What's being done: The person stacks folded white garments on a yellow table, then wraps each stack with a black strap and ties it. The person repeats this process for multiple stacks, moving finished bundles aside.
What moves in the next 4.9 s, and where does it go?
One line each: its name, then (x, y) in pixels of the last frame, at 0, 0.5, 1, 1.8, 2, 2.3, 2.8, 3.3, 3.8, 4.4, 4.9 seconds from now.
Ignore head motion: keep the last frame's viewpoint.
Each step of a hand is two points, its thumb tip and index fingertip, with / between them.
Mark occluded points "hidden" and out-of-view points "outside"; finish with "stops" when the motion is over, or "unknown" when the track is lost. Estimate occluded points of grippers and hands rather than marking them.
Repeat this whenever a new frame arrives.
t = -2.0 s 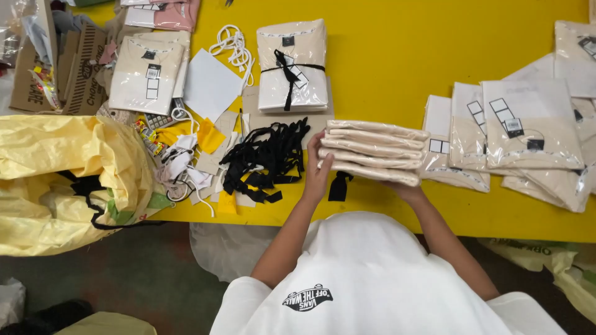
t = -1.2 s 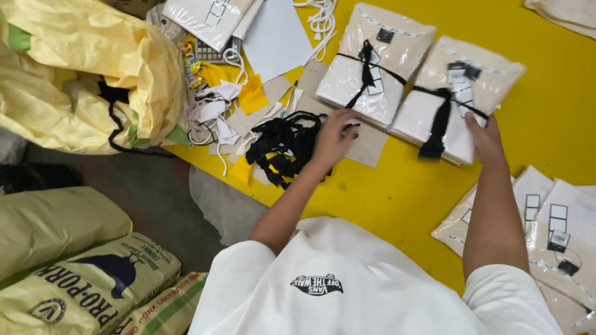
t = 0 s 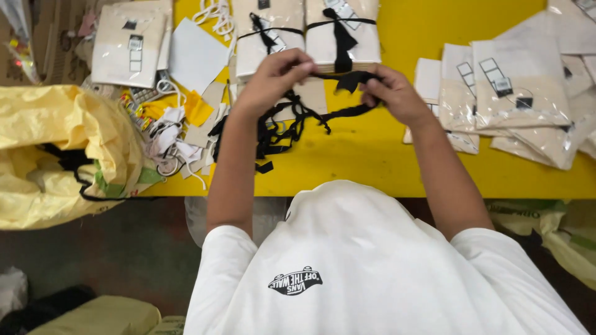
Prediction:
black fabric strap: (352, 93) (398, 99) (415, 131) (387, 150) (386, 151) (389, 150) (374, 150) (429, 151) stops
folded cream shirt in plastic: (520, 84) (520, 84) (520, 84) (520, 84) (520, 84) (520, 84) (536, 81) (383, 124) (368, 141) (376, 144) (394, 190)
folded cream shirt in plastic: (458, 88) (458, 88) (458, 88) (458, 88) (458, 88) (458, 88) (458, 88) (458, 88) (470, 84) (464, 77) (387, 141)
left hand: (310, 67)/(316, 72) (275, 89)/(251, 64) (345, 139)/(344, 148) (288, 135)/(289, 132) (311, 145)/(311, 142) (328, 150)/(325, 145) (302, 147)/(300, 145) (319, 129)/(337, 128) (333, 158)/(327, 138) (340, 142)/(331, 130) (328, 122)/(345, 124)
right hand: (367, 84)/(362, 82) (405, 101)/(394, 103) (495, 115)/(486, 116) (479, 163)/(479, 163) (463, 153)/(464, 154) (460, 144)/(480, 149) (516, 99)/(551, 102) (431, 88)/(431, 83) (454, 103)/(477, 126) (465, 102)/(463, 102) (436, 123)/(430, 122)

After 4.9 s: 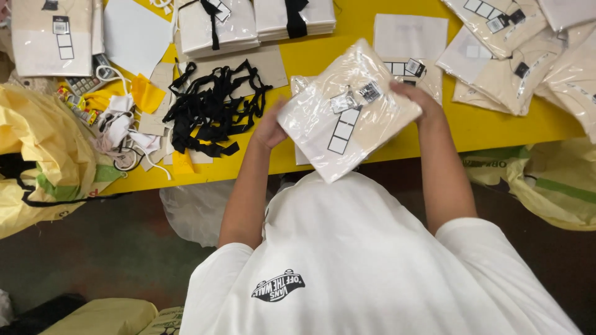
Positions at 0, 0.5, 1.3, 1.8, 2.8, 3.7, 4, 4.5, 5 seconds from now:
folded cream shirt in plastic: (348, 110) (329, 106) (327, 112) (329, 123) hidden hidden hidden hidden hidden
folded cream shirt in plastic: (410, 51) (410, 51) (409, 51) (391, 52) (325, 115) (324, 114) (321, 144) hidden hidden
folded cream shirt in plastic: (498, 67) (498, 67) (498, 67) (498, 67) (498, 67) (507, 47) (400, 55) (333, 103) (335, 106)
left hand: (283, 96)/(302, 97) (313, 143)/(305, 129) (307, 152)/(299, 117) (315, 110)/(298, 88) (302, 116)/(295, 114) (292, 115)/(273, 107) (271, 86)/(307, 86) (299, 123)/(294, 110) (294, 126)/(289, 115)
right hand: (393, 85)/(389, 85) (363, 111)/(369, 92) (435, 69)/(429, 86) (451, 53)/(432, 42) (455, 92)/(450, 99) (466, 61)/(460, 70) (393, 105)/(387, 99) (358, 123)/(365, 118) (473, 41)/(465, 51)

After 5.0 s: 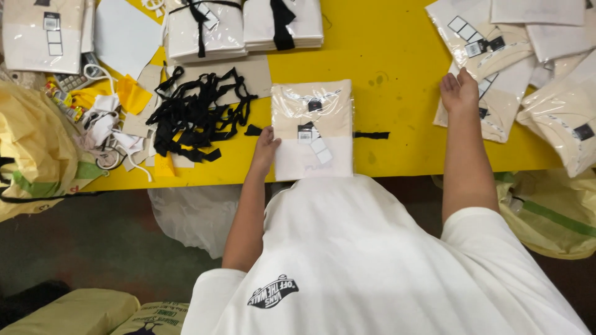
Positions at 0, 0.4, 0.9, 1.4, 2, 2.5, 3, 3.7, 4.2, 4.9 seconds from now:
folded cream shirt in plastic: (313, 130) (314, 126) (316, 127) (309, 112) (312, 118) hidden hidden hidden hidden hidden
folded cream shirt in plastic: (475, 35) (474, 27) (479, 29) (473, 16) (435, 32) (316, 124) (310, 131) (316, 127) (321, 130) (326, 133)
left hand: (280, 139)/(277, 127) (281, 139)/(268, 128) (290, 142)/(286, 132) (281, 130)/(267, 122) (264, 99)/(276, 92) (295, 122)/(286, 109) (284, 129)/(271, 118) (288, 127)/(272, 127) stops
right hand: (466, 65)/(458, 73) (472, 60)/(456, 72) (387, 55)/(384, 44) (475, 43)/(467, 48) (472, 76)/(480, 66) (359, 97)/(357, 94) (336, 120)/(348, 111) (352, 140)/(346, 131) (331, 137)/(355, 124) (329, 134)/(342, 125)

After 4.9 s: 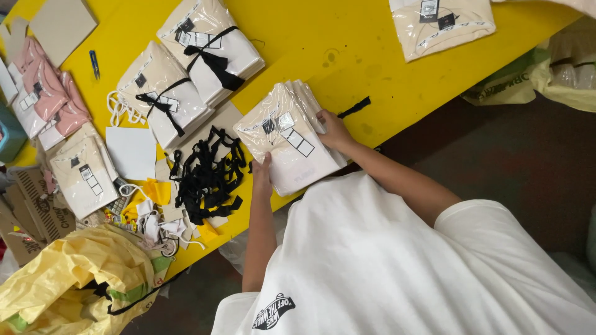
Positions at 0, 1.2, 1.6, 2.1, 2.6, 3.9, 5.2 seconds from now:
folded cream shirt in plastic: (287, 140) (284, 138) (278, 139) (285, 138) (285, 142) (267, 142) (265, 117)
left hand: (270, 148)/(255, 156) (269, 142)/(260, 149) (264, 153)/(258, 161) (266, 85)/(265, 79) (274, 82)/(272, 95) (262, 137)/(254, 149) (264, 126)/(261, 138)
right hand: (306, 133)/(315, 117) (311, 104)/(317, 111) (316, 122)/(331, 121) (331, 179)/(335, 169) (320, 177)/(331, 167) (289, 110)/(306, 96) (292, 101)/(307, 97)

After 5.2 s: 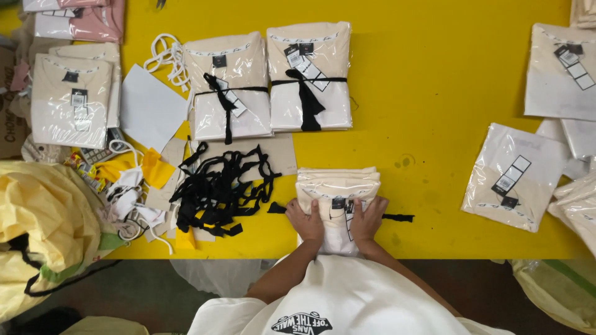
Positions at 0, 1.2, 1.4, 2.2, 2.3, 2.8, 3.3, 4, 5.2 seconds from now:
folded cream shirt in plastic: hidden hidden hidden hidden (352, 217) (352, 242) (352, 250) hidden hidden
folded cream shirt in plastic: hidden hidden hidden hidden (351, 229) (352, 253) (351, 262) hidden hidden
folded cream shirt in plastic: hidden hidden hidden hidden (350, 240) (353, 264) (352, 274) hidden hidden
folded cream shirt in plastic: hidden hidden hidden hidden (350, 250) (353, 275) (352, 284) hidden hidden
folded cream shirt in plastic: (337, 212) (334, 210) (334, 210) (348, 231) (349, 255) (353, 281) (352, 289) (349, 222) (346, 233)
left hand: (317, 199)/(302, 201) (314, 203)/(302, 201) (313, 203)/(301, 200) (329, 250)/(301, 218) (322, 263)/(293, 229) (317, 297)/(316, 288) (311, 299)/(309, 298) (313, 230)/(298, 207) (298, 231)/(297, 211)
right hand: (358, 196)/(369, 195) (357, 197)/(368, 195) (357, 197)/(368, 194) (368, 227)/(379, 202) (367, 243)/(378, 219) (374, 265)/(383, 241) (373, 275)/(381, 250) (366, 246)/(393, 218) (393, 234)/(396, 215)

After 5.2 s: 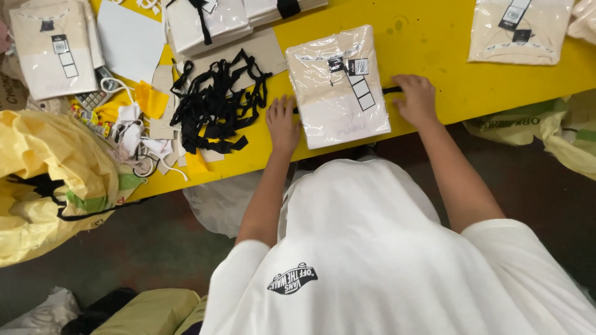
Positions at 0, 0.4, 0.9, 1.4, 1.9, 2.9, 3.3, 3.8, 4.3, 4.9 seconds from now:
black fabric strap: (391, 90) (404, 72) (392, 72) (344, 77) (337, 83) (335, 90) (341, 90) (338, 96) (343, 99) (331, 110)
left hand: (298, 121)/(292, 97) (246, 105)/(245, 106) (267, 102)/(262, 99) (348, 85)/(348, 74) (329, 85)/(328, 80) (291, 77)/(302, 76) (336, 93)/(327, 96) (328, 100)/(319, 106) (328, 104)/(320, 108) (320, 111)/(319, 106)
right hand: (394, 100)/(393, 79) (433, 54)/(432, 61) (415, 47)/(410, 54) (339, 96)/(338, 83) (345, 76)/(339, 87) (368, 62)/(363, 70) (352, 90)/(348, 87) (347, 93)/(361, 101) (361, 99)/(363, 95) (320, 107)/(318, 106)

